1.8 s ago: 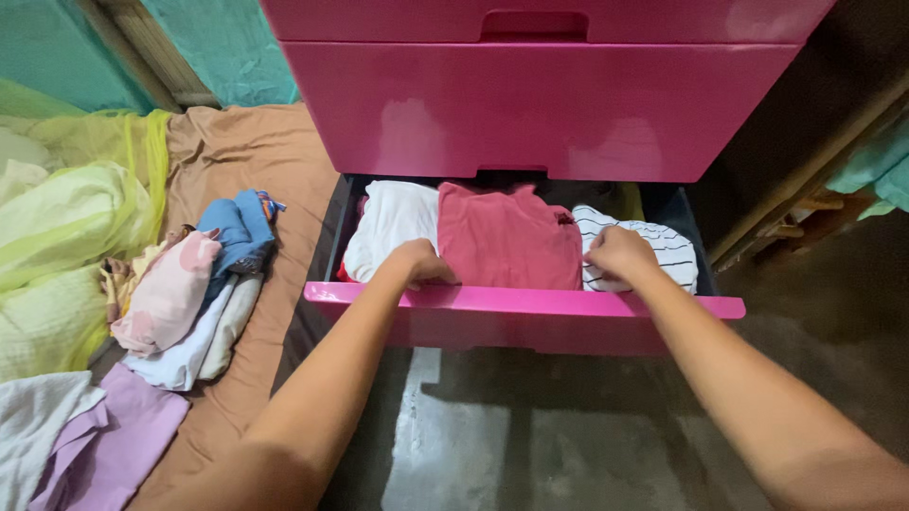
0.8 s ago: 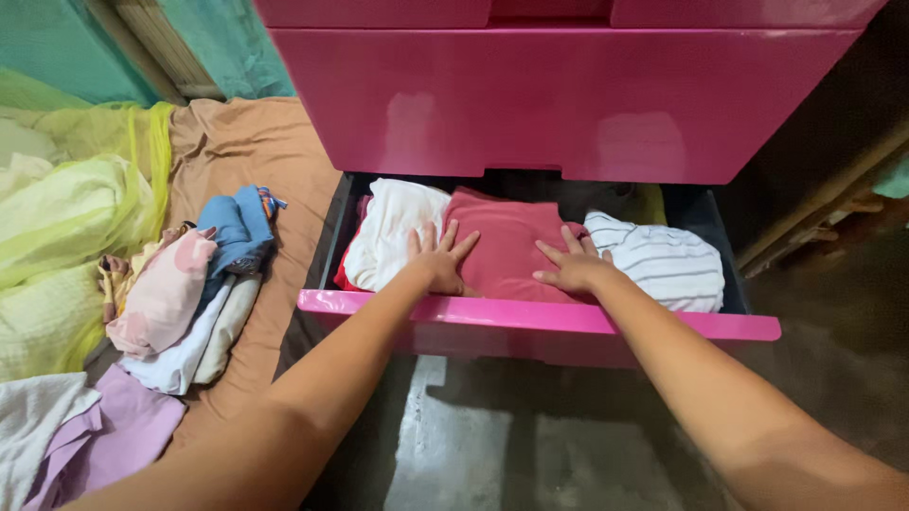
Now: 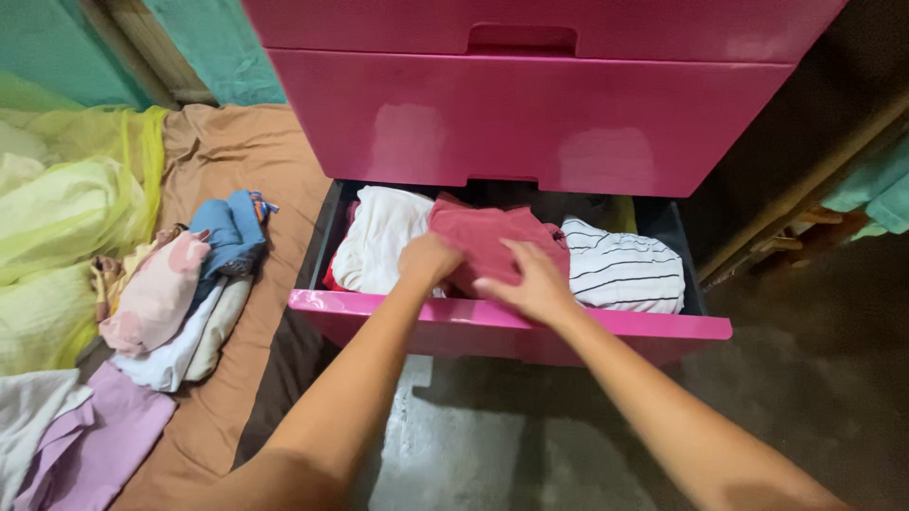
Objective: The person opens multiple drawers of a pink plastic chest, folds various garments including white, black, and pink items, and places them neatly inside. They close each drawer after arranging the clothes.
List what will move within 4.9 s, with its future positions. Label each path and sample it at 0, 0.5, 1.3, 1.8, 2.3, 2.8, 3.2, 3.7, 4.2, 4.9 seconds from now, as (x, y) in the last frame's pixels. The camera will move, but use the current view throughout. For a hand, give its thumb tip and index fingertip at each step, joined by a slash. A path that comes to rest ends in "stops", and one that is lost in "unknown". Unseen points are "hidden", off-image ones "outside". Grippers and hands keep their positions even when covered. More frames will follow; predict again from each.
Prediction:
pink plastic drawer: (506, 326) (506, 326) (506, 326) (506, 326) (501, 319) (504, 314) (514, 313) (504, 310) (503, 306) (511, 305)
folded dusty red shirt: (497, 244) (498, 249) (502, 253) (468, 244) stops
left hand: (463, 251)/(446, 252) (451, 228)/(427, 238) (455, 301)/(457, 263) (450, 337)/(426, 259) (414, 323)/(330, 254) (417, 316)/(342, 245) (404, 240)/(379, 202) (400, 246)/(367, 204) (425, 302)/(327, 245) (432, 300)/(333, 245)
right hand: (483, 286)/(506, 240) (459, 273)/(472, 257) (539, 338)/(552, 300) (548, 331)/(575, 292) (549, 325)/(591, 270) (553, 318)/(591, 265) (554, 317)/(591, 263) (565, 312)/(597, 259) (572, 308)/(625, 256) (580, 301)/(634, 249)

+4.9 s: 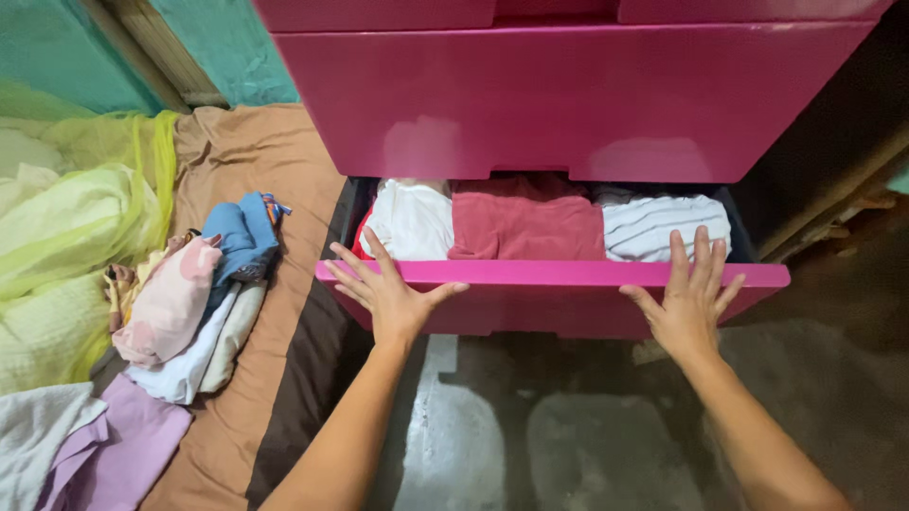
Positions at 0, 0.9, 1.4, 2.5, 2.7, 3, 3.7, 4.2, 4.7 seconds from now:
pink plastic drawer: (545, 294) (536, 252) (541, 242) (520, 238) stops
wide pink plastic drawer: hidden hidden hidden (562, 28) (562, 28) (552, 30) (553, 91) (555, 124) (553, 115)
left hand: (465, 288)/(363, 231) (465, 229)/(367, 184) (485, 231)/(402, 237) (491, 76)/(483, 84) (495, 54)/(505, 93) (480, 57)/(512, 95) (460, 135)/(508, 161) (461, 170)/(515, 192) (462, 166)/(519, 190)
right hand: (623, 288)/(681, 231) (599, 234)/(651, 186) (554, 270)/(594, 224) (588, 79)/(566, 100) (593, 64)/(558, 102) (577, 71)/(543, 101) (579, 137)/(539, 153) (584, 172)/(542, 183) (584, 167)/(545, 178)

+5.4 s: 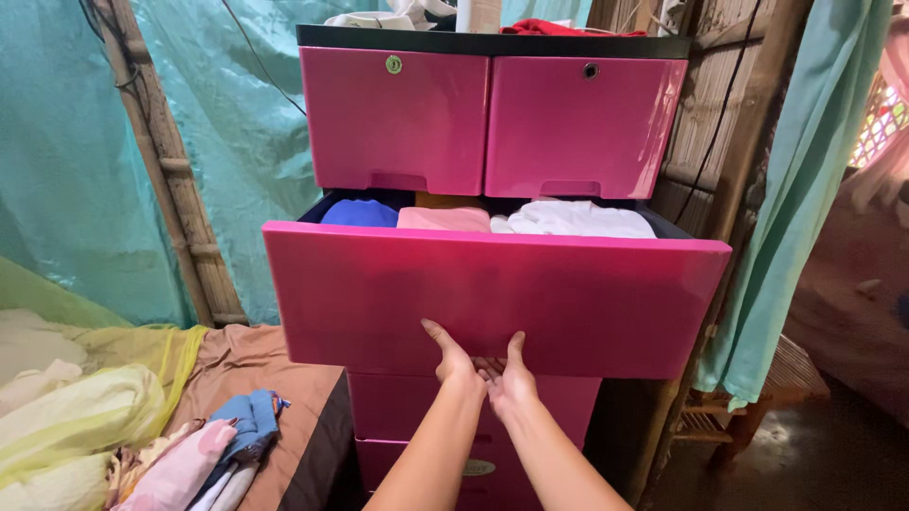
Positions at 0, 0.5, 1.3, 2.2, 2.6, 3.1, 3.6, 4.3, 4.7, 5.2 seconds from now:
folded light pink garment: (443, 220) (443, 220) (462, 232) (476, 175) (449, 221) (457, 229) (468, 232) (468, 232) hidden hidden
folded white shirt: (579, 221) (579, 221) (579, 221) (579, 221) (579, 221) (569, 235) (572, 222) (533, 188) (410, 211) (429, 208)
left hand: (422, 319)/(474, 355) (424, 324)/(476, 358) (457, 242)/(438, 249) (443, 159)/(454, 170) (429, 230)/(422, 229) (438, 247)/(434, 230) (515, 157)/(507, 200) (505, 152)/(510, 163) (400, 208)/(380, 205) (425, 202)/(416, 172)
right hand: (522, 334)/(491, 356) (520, 336)/(496, 364) (514, 241)/(523, 258) (512, 175)/(494, 199) (499, 217)/(513, 212) (534, 252)/(542, 229) (595, 209)/(592, 216) (580, 162)/(585, 177) (482, 206)/(494, 209) (514, 247)/(525, 238)

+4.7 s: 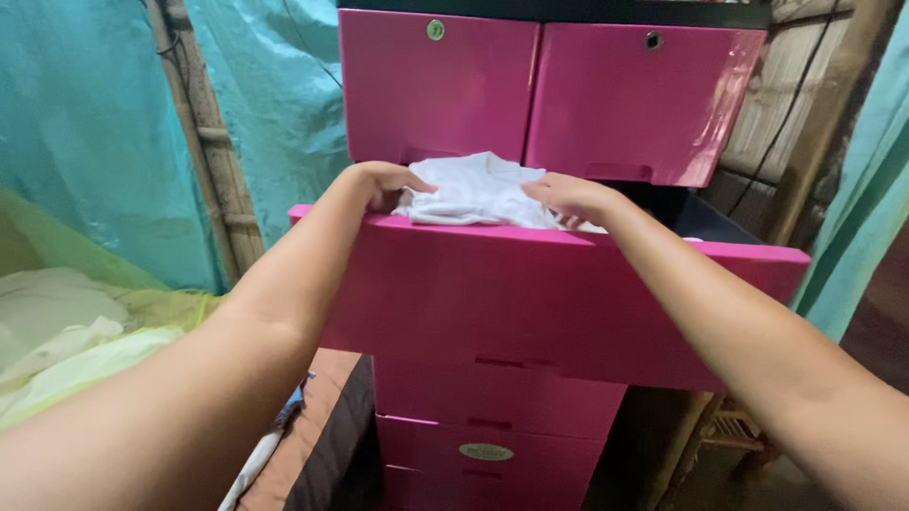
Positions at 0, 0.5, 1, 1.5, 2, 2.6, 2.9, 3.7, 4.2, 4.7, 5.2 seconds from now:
folded off-white garment: (555, 221) (550, 218) (585, 223) (611, 185) (522, 152) (473, 199) (473, 198) (443, 196) stops
pale lavender garment: hidden hidden hidden hidden (629, 234) (629, 234) (629, 234) (652, 202) (587, 204) (594, 160) (587, 222)
left hand: (434, 184)/(413, 181) (460, 180)/(451, 147) (499, 235)/(478, 218) (550, 131)/(570, 189) (481, 133)/(486, 136) (421, 188)/(393, 179) (423, 188)/(400, 189) (559, 162)/(562, 173) (574, 158)/(591, 192) (554, 110)/(584, 123) (545, 208)/(544, 186)
right hand: (521, 187)/(532, 190) (551, 232)/(562, 222) (593, 229)/(597, 224) (663, 182)/(644, 160) (601, 143)/(586, 157) (569, 218)/(583, 215) (651, 253)/(671, 245) (669, 192)/(675, 180) (598, 187)/(592, 185) (650, 134)/(595, 156) (636, 223)/(634, 204)

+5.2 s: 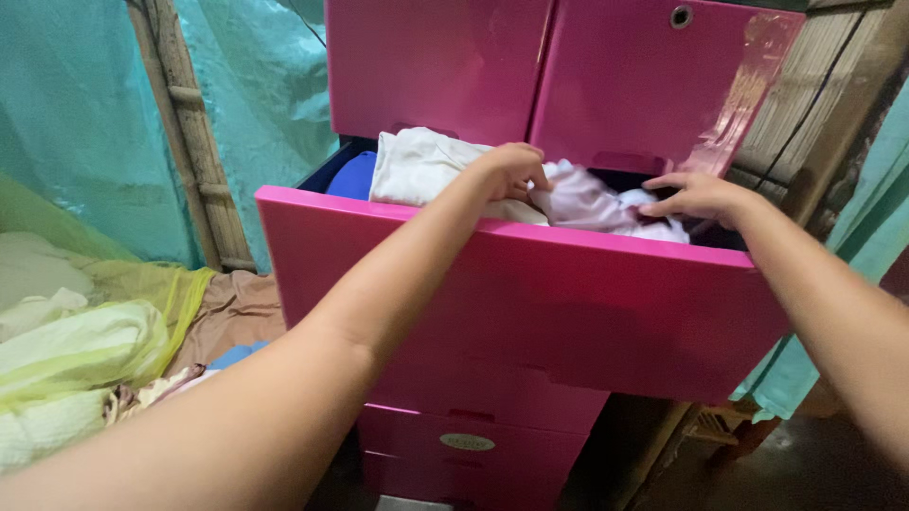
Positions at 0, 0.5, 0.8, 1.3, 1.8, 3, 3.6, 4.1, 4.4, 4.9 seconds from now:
folded off-white garment: (433, 170) (433, 170) (433, 170) (433, 170) (433, 170) (433, 170) (433, 170) (480, 177) (474, 169) (483, 172)
pale lavender garment: (599, 203) (583, 197) (632, 186) (611, 204) (620, 196) (582, 183) (614, 198) (585, 180) stops
left hand: (551, 184)/(550, 159) (544, 178)/(558, 159) (557, 168)/(546, 166) (548, 167)/(542, 168) (548, 184)/(555, 179) (537, 169)/(550, 172) (539, 167)/(547, 167) (472, 127)/(469, 119) (422, 145)/(372, 136) (446, 156)/(409, 163)
right hand: (648, 206)/(647, 185) (613, 227)/(615, 223) (641, 165)/(643, 158) (624, 197)/(650, 191) (633, 205)/(628, 192) (573, 200)/(585, 189) (565, 205)/(556, 198) (531, 180)/(558, 223) (525, 183)/(544, 199) (535, 164)/(532, 189)

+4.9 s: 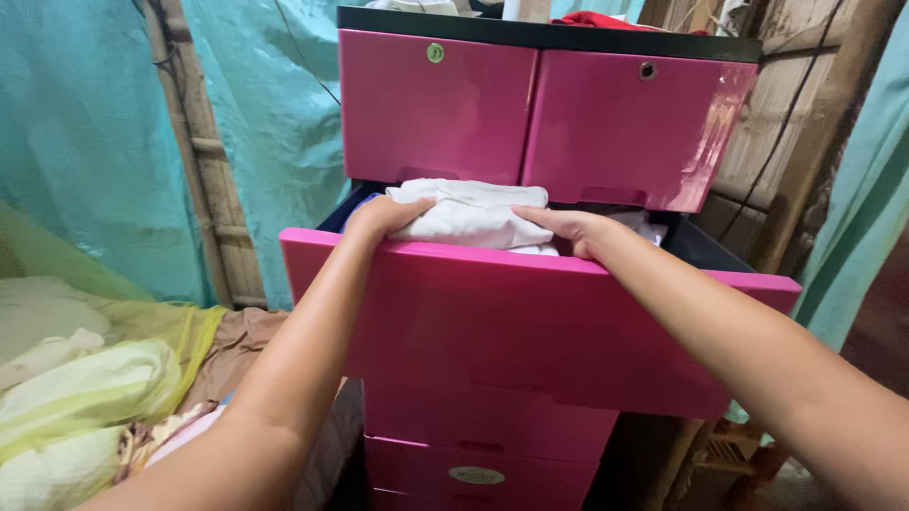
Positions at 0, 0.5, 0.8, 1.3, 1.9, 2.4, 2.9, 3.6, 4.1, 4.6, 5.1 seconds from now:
wide pink plastic drawer: (518, 326) (518, 326) (518, 326) (518, 326) (518, 326) (518, 326) (518, 326) (518, 326) (533, 330) (525, 308) (524, 294)
folded white shirt: (533, 250) (588, 244) (631, 243) (712, 257) hidden hidden hidden hidden hidden hidden hidden
folded off-white garment: (469, 214) (527, 207) (584, 205) (623, 226) (601, 239) (609, 240) (598, 247) (607, 240) (597, 232) stops
left hand: (435, 202)/(403, 208) (440, 187)/(432, 212) (442, 242)/(432, 235) (415, 242)/(440, 224) (422, 242)/(441, 225) (419, 241)/(433, 226) (420, 240)/(432, 229) (427, 243)/(436, 232) (438, 208)/(421, 173) (434, 190)/(413, 148) (443, 181)/(423, 141)
right hand: (513, 206)/(513, 228) (578, 193)/(573, 204) (641, 187)/(631, 200) (678, 220)/(673, 229) (611, 263)/(612, 237) (606, 235)/(605, 217) (551, 262)/(541, 241) (609, 242)/(617, 240) (627, 249)/(652, 277) (624, 226)/(643, 252) (609, 213)/(627, 234)

